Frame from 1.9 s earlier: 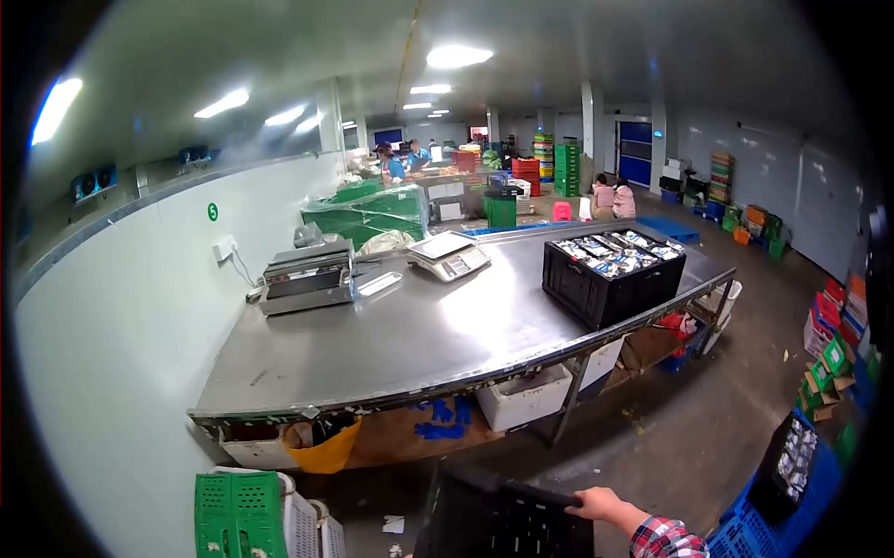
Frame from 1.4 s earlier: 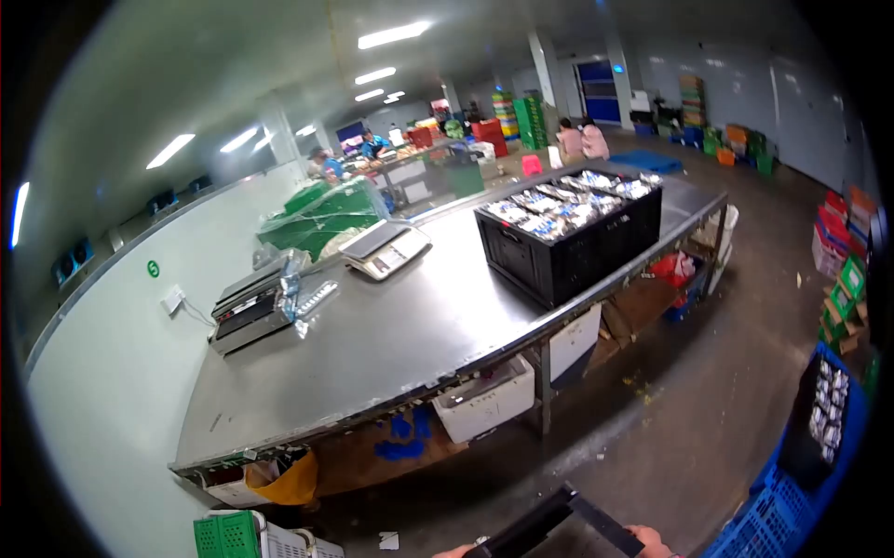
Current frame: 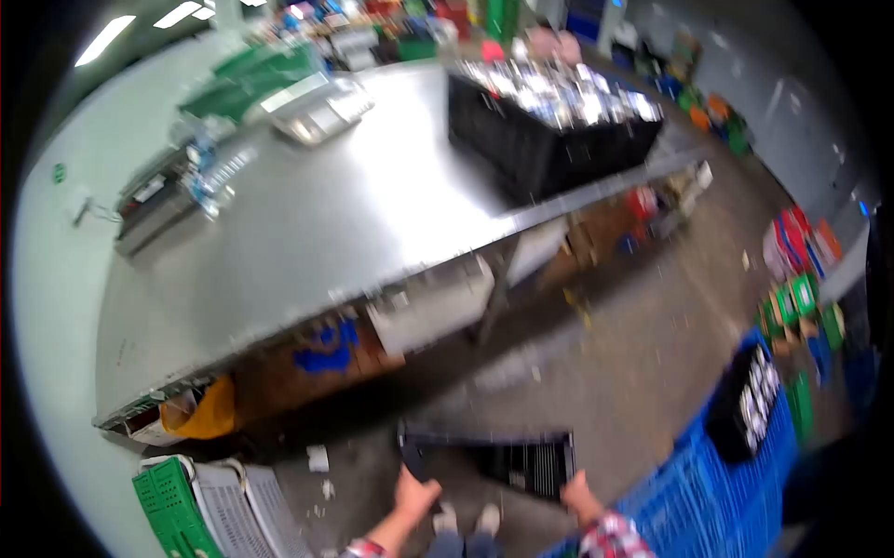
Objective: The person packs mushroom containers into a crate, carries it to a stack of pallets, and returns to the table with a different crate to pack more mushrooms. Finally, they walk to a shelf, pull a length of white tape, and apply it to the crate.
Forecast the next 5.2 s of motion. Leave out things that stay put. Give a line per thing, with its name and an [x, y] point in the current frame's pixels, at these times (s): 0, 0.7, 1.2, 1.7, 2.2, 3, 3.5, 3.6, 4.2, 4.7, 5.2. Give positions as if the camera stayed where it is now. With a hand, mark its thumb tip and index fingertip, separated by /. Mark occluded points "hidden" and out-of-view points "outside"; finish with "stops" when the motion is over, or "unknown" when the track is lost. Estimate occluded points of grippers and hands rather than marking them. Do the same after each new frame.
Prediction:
black folding crate: [489, 458] [440, 456] [459, 463] [442, 470] [439, 486] [432, 504] [429, 500] [432, 497] [427, 459] [532, 414] [678, 369]
left hand: [433, 481]/[408, 459] [363, 475]/[336, 447] [388, 490]/[370, 474] [383, 492]/[357, 479] [371, 476]/[368, 481] [342, 507]/[375, 505] [348, 509]/[377, 511] [356, 509]/[383, 518] [447, 518]/[442, 506] [594, 390]/[583, 397] [739, 388]/[740, 377]
right hand: [564, 484]/[581, 469] [509, 493]/[541, 479] [519, 493]/[550, 476] [515, 505]/[537, 494] [484, 455]/[476, 453] [493, 526]/[494, 515] [493, 529]/[492, 522] [499, 523]/[491, 522] outside outside [701, 503]/[692, 499]

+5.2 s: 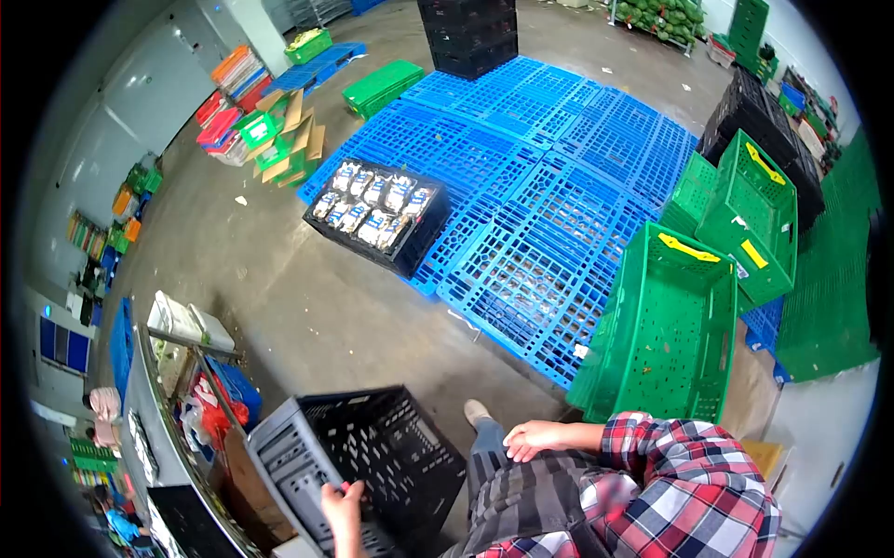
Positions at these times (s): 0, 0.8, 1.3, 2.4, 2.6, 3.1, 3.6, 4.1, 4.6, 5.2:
black folding crate: [360, 467] [498, 265] [531, 300] stops
mushroom pack with blue label: hidden hidden [398, 226] [390, 235] [375, 221] [381, 223] [371, 214] [389, 226] [396, 220] [397, 219]
left hand: [360, 483]/[347, 489] [462, 221]/[453, 215] [380, 262]/[383, 266] [325, 205]/[318, 208] [325, 204]/[318, 209] [342, 205]/[338, 206] [349, 221]/[351, 214] [360, 226]/[357, 221] [365, 217]/[361, 222] [366, 211]/[370, 218]
right hand: [510, 443]/[505, 447] [502, 304]/[492, 299] [469, 300]/[466, 303] [385, 237]/[394, 248] [369, 224]/[372, 235] [378, 230]/[382, 232] [365, 217]/[377, 220] [387, 230]/[395, 231] [395, 219]/[404, 225] [400, 220]/[403, 223]

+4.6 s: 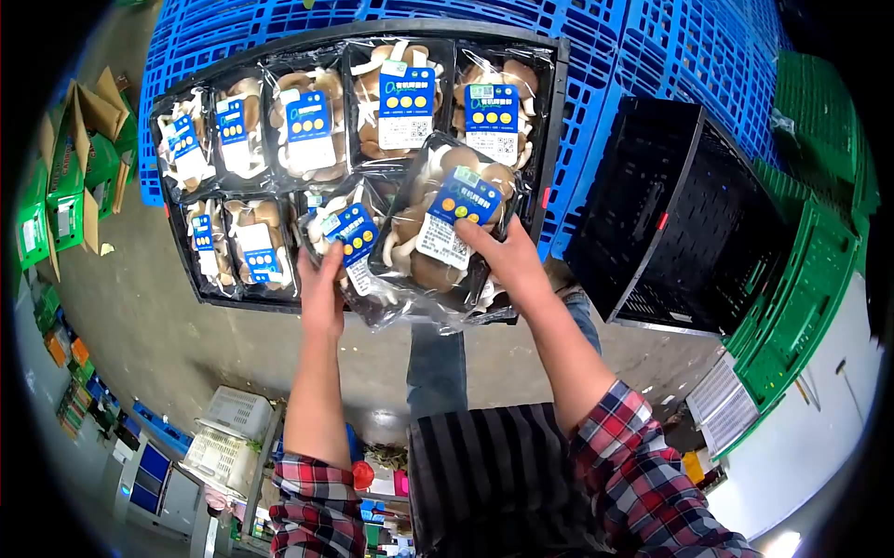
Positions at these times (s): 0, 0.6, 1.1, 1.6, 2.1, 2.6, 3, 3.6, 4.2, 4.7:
mushroom pack with blue label: [450, 216] [501, 248] [763, 241] [730, 214] [687, 187] stops
mushroom pack with blue label: [352, 244] [341, 279] [749, 259] [667, 290] [723, 238] [699, 206] hidden hidden [710, 204] [710, 204]
mushroom pack with blue label: [258, 246] [258, 246] [258, 246] [258, 246] [258, 246] [258, 246] [258, 246] [409, 264] [738, 243] [718, 207]
mushroom pack with blue label: [208, 244] [208, 244] [208, 244] [208, 244] [208, 244] [208, 244] [208, 244] [219, 240] [240, 306] [780, 251]
left hand: [340, 248]/[325, 242] [353, 269]/[364, 251] [729, 251]/[713, 235] [674, 289]/[649, 264] [717, 246]/[698, 227] [577, 317]/[579, 305] [209, 255]/[192, 260] [212, 247]/[203, 253] [214, 322]/[215, 322] [750, 257]/[746, 253]
right hand: [461, 229]/[479, 213] [522, 274]/[510, 251] [735, 268]/[731, 247] [727, 218]/[731, 222] [722, 241]/[709, 229] [704, 201]/[715, 196] [385, 280]/[387, 272] [461, 299]/[466, 294] [739, 262]/[747, 251] [749, 299]/[735, 270]

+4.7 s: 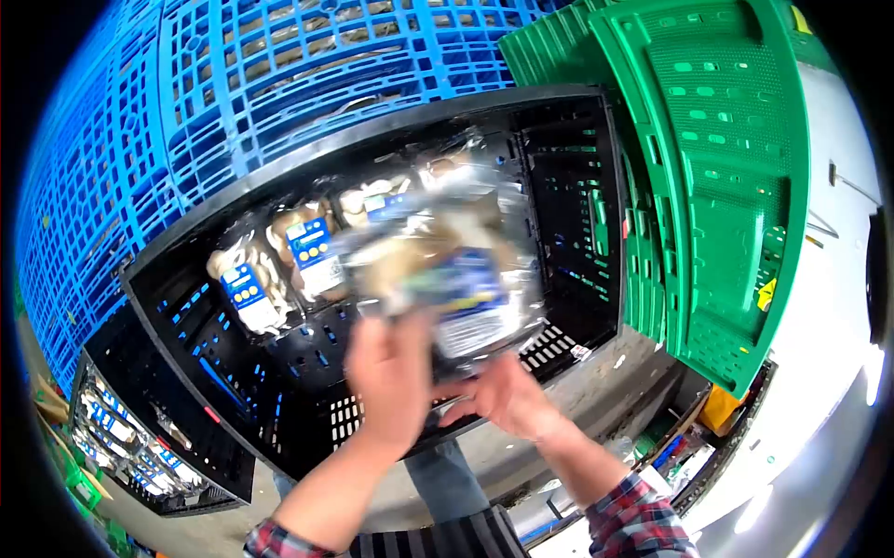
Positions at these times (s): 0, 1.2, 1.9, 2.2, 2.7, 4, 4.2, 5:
mushroom pack with blue label: [447, 279] [504, 177] stops
mushroom pack with blue label: [101, 437] [101, 437] [103, 451] [92, 427] [103, 444] [309, 427] [322, 395] [297, 388]
mushroom pack with blue label: [123, 400] [123, 400] [111, 423] [115, 418] [109, 443] [381, 341] [367, 350] [359, 359]
left hand: [417, 326]/[409, 318] [109, 462]/[120, 469] [107, 480]/[111, 469] [96, 456]/[98, 441] [108, 470]/[109, 456] [324, 451]/[306, 436] [336, 428]/[316, 411] [311, 412]/[298, 397]
right hand: [498, 384]/[475, 314] [147, 430]/[152, 431] [137, 463]/[149, 440] [105, 421]/[119, 394] [104, 449]/[108, 429] [391, 329]/[399, 329] [390, 344]/[400, 334] [361, 323]/[362, 333]

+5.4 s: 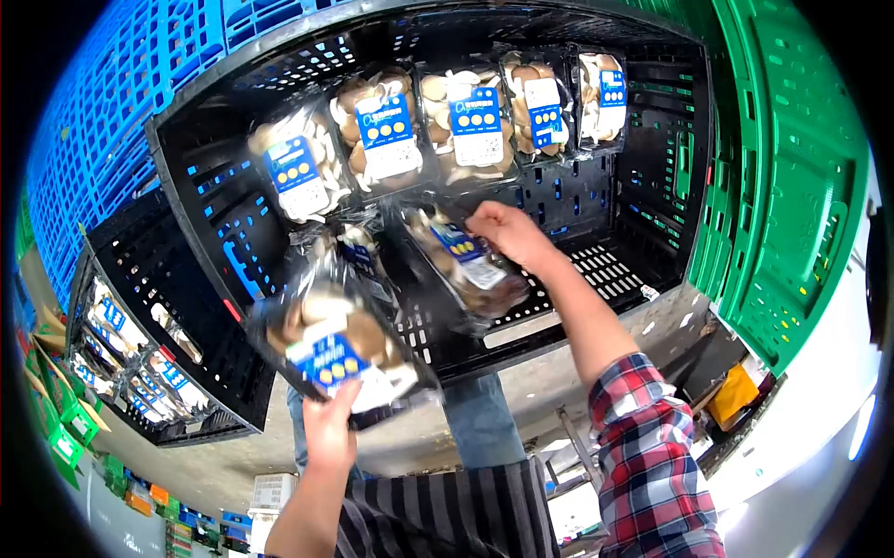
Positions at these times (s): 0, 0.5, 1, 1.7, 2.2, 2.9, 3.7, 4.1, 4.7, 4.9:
mushroom pack with blue label: [339, 352] [330, 420] [328, 420] [330, 420] [303, 434] [346, 424] [334, 428] [335, 429] [361, 420] [379, 412]
mushroom pack with blue label: [464, 261] [469, 265] [470, 250] [470, 250] [470, 250] [508, 230] [498, 236] [498, 236] [498, 236] [484, 236]
mushroom pack with blue label: [360, 258] [360, 258] [382, 264] [342, 273] stops
mushroom pack with blue label: [316, 254] [316, 254] [316, 254] [315, 276] [375, 258] [443, 239] [419, 233] [415, 244] stops
left hand: [356, 385]/[340, 361] [336, 455]/[322, 433] [325, 458]/[317, 434] [326, 458]/[317, 435] [295, 468]/[286, 445] [344, 464]/[334, 437] [333, 466]/[323, 443] [330, 468]/[323, 445] [365, 455]/[356, 432] [385, 447]/[374, 419]
right hand: [470, 222]/[475, 228] [483, 262]/[495, 254] [390, 246]/[403, 215] [316, 285]/[331, 270] [312, 283]/[319, 269] [525, 216]/[544, 211] [353, 284]/[368, 280] [346, 250]/[347, 262] [520, 203]/[525, 195] [499, 233]/[512, 218]

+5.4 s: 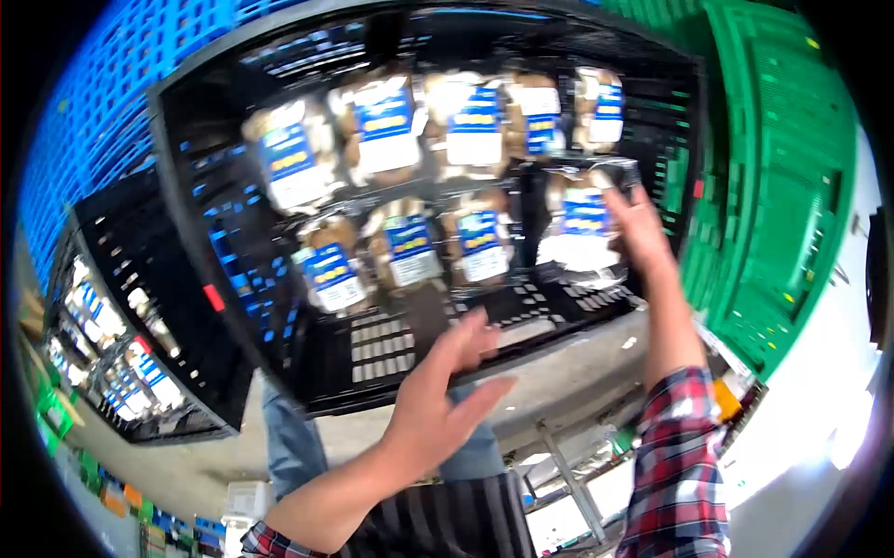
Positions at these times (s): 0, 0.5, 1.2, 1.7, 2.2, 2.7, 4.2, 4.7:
black folding crate: [433, 202] [433, 202] [433, 202] [433, 202] [469, 190] [459, 199] hidden hidden
mushroom pack with blue label: [584, 223] [557, 222] [538, 221] stops
mushroom pack with blue label: hidden [73, 344] [103, 418] [661, 275] [624, 221] [627, 208] stops
left hand: [500, 388]/[468, 321] [94, 381]/[98, 390] [141, 477]/[145, 487] [344, 447]/[313, 420] [244, 266]/[206, 272] [224, 266]/[217, 274] unknown
right hand: [600, 196]/[616, 192] [588, 198]/[599, 183] [186, 526]/[158, 452] [669, 283]/[693, 251] [612, 192]/[627, 155] [694, 211]/[723, 189] unknown

